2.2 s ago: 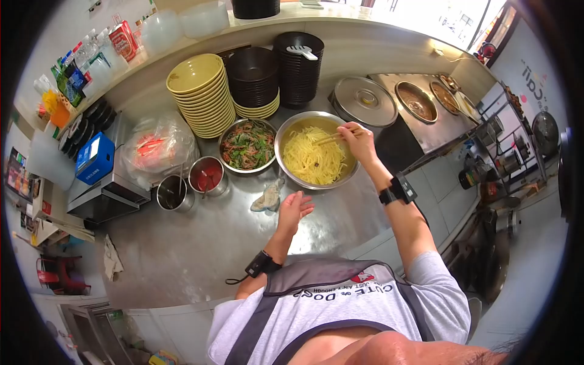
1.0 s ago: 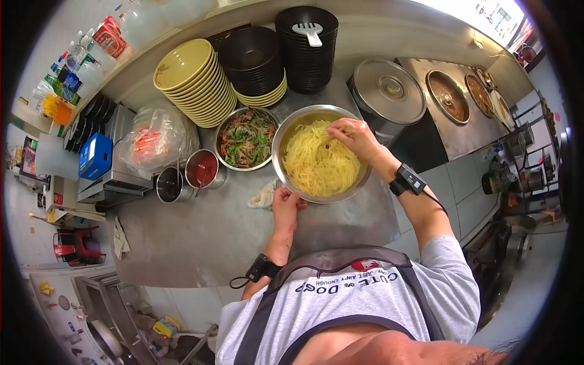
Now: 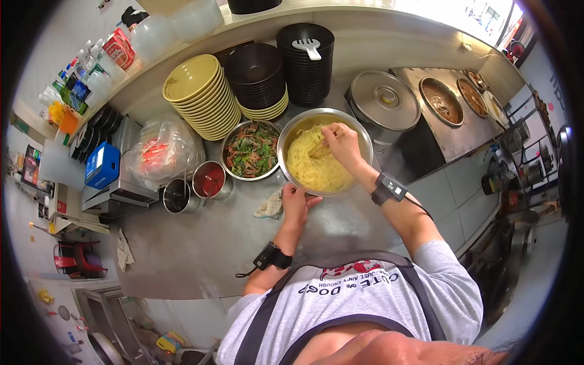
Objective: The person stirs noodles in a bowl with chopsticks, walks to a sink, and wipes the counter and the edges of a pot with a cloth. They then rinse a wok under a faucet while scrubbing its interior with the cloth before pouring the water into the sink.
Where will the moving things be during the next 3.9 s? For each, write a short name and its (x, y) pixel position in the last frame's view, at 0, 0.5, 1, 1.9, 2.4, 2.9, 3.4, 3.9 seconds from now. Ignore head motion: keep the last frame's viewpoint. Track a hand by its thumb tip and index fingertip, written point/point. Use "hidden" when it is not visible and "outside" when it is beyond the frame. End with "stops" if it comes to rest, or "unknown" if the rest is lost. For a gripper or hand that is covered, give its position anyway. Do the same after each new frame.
steel bowl of yellow noodles: (325, 152) (323, 138) (325, 135) (329, 139) stops
wooden chopsticks: (324, 141) (349, 136) (341, 141) hidden hidden (336, 163) (296, 148) (283, 158)
left hand: (305, 185)/(302, 183) (306, 168)/(301, 168) (307, 165)/(302, 165) (339, 198)/(320, 178) (381, 179)/(379, 161) (355, 162)/(348, 158) (297, 145)/(296, 143) (280, 160)/(280, 159)
right hand: (325, 131)/(326, 132) (355, 120)/(355, 125) (346, 137)/(347, 137) (413, 254)/(412, 251) (425, 262)/(424, 260) (410, 274)/(411, 271) (401, 276)/(402, 272) (397, 277)/(398, 270)

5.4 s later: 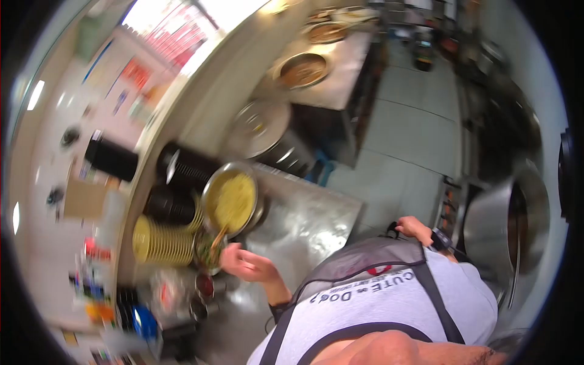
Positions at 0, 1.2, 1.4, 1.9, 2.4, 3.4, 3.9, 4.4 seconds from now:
left hand: (241, 248)/(236, 244) (428, 127)/(426, 124) (425, 118)/(424, 115) unknown
right hand: (397, 228)/(399, 226) (458, 175)/(457, 179) (463, 157)/(464, 160) (453, 222)/(449, 228) (419, 275)/(414, 277) outside outside unknown

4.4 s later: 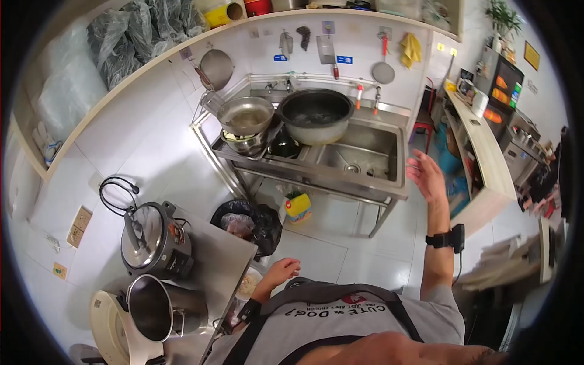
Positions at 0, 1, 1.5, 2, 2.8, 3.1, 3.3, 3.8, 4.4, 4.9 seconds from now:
stained white cloth glove: hidden hidden (297, 77) (297, 77) (290, 78) (287, 66) (293, 71) (272, 149) (322, 347) outside
white cloth glove with blue cuff: hidden (366, 152) (369, 183) (357, 187) hidden hidden hidden hidden hidden outside
left hand: (296, 264)/(299, 263) (258, 239)/(261, 242) (276, 138)/(277, 143) (298, 78)/(296, 73) (293, 81)/(289, 79) (282, 63)/(281, 64) (290, 68)/(290, 67) (264, 145)/(261, 142) (326, 362)/(311, 356) outside
right hand: (424, 156)/(415, 153) (362, 128)/(363, 133) (367, 174)/(371, 169) (355, 183)/(353, 179) (343, 181)/(342, 182) (343, 189)/(342, 187) (341, 194)/(339, 191) (340, 186)/(340, 185) (295, 200)/(292, 199) outside

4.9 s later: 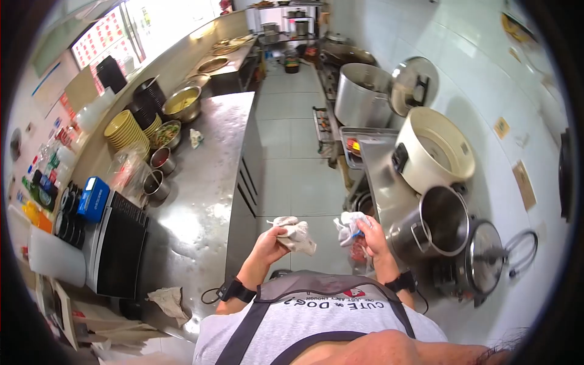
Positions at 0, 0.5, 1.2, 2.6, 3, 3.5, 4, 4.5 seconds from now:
stained white cloth glove: (295, 235) (275, 155) (282, 80) (286, 40) (288, 38) (284, 37) (271, 36) (250, 40)
white cloth glove with blue cuff: (351, 228) (286, 151) (310, 88) (292, 40) (294, 41) (289, 36) (287, 38) (282, 44)
left hand: (286, 234)/(296, 222) (272, 154)/(282, 150) (277, 75)/(281, 76) (287, 37)/(289, 40) (289, 35)/(292, 38) (285, 34)/(286, 36) (270, 34)/(271, 35) (250, 39)/(249, 39)
right hand: (360, 221)/(356, 216) (282, 142)/(278, 142) (312, 83)/(311, 80) (289, 36)/(290, 36) (291, 37)/(292, 38) (286, 34)/(287, 34) (289, 33)/(286, 36) (283, 37)/(280, 40)

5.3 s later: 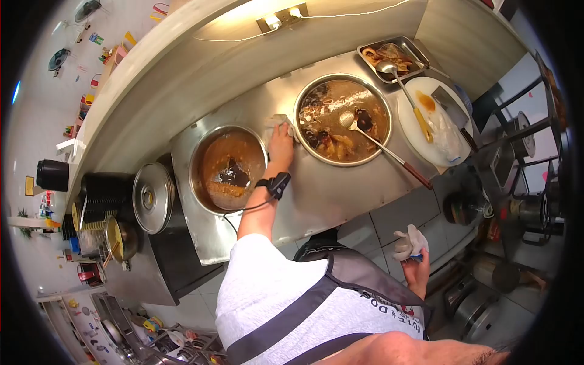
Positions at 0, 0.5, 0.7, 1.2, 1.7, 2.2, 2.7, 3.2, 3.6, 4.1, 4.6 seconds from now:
stained white cloth glove: (279, 125) (274, 98) (280, 103) (293, 157) (286, 170) (249, 120) (305, 171) (285, 154) (376, 178) (387, 159) (387, 152)
white cloth glove with blue cuff: (411, 244) (410, 248) (410, 251) (411, 256) (408, 263) (412, 258) (412, 263) (416, 285) (415, 303) (406, 316) (408, 304)
ladle with red-brown handle: (387, 151) (387, 151) (387, 151) (387, 151) (387, 151) (387, 151) (387, 151) (387, 151) (387, 151) (387, 151) (399, 139)
left hand: (287, 138)/(287, 127) (265, 93)/(265, 89) (280, 108)/(284, 104) (294, 149)/(298, 145) (294, 187)/(293, 177) (266, 126)/(264, 125) (322, 177)/(323, 175) (294, 160)/(292, 161) (392, 184)/(390, 184) (406, 163)/(405, 160) (405, 155)/(403, 153)
right hand: (424, 247)/(416, 237) (422, 251)/(416, 241) (422, 255)/(416, 245) (421, 261)/(415, 250) (419, 266)/(414, 255) (425, 263)/(421, 252) (423, 269)/(418, 259) (425, 290)/(423, 279) (421, 309)/(422, 298) (413, 322)/(412, 312) (415, 309)/(414, 298)

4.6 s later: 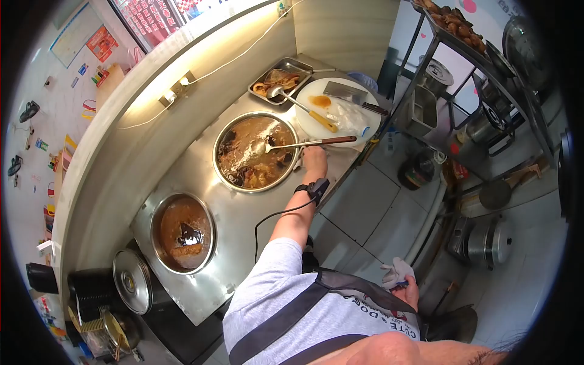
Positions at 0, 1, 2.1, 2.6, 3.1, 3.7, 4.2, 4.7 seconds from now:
white cloth glove with blue cuff: (398, 275) (403, 291) (379, 272) (377, 285) (373, 291) (374, 288) (376, 284) (382, 286)
left hand: (318, 153)/(316, 153) (332, 166)/(329, 163) (259, 278)/(267, 282) (242, 272)/(242, 272) (233, 246)/(234, 245) (232, 249)/(235, 247) (272, 228)/(272, 230) (279, 211)/(283, 209)
right hand: (407, 275)/(402, 267) (410, 293)/(406, 282) (388, 268)/(380, 263) (384, 286)/(382, 282) (378, 291)/(377, 289) (379, 288)/(378, 285) (381, 284)/(380, 279) (388, 286)/(387, 282)

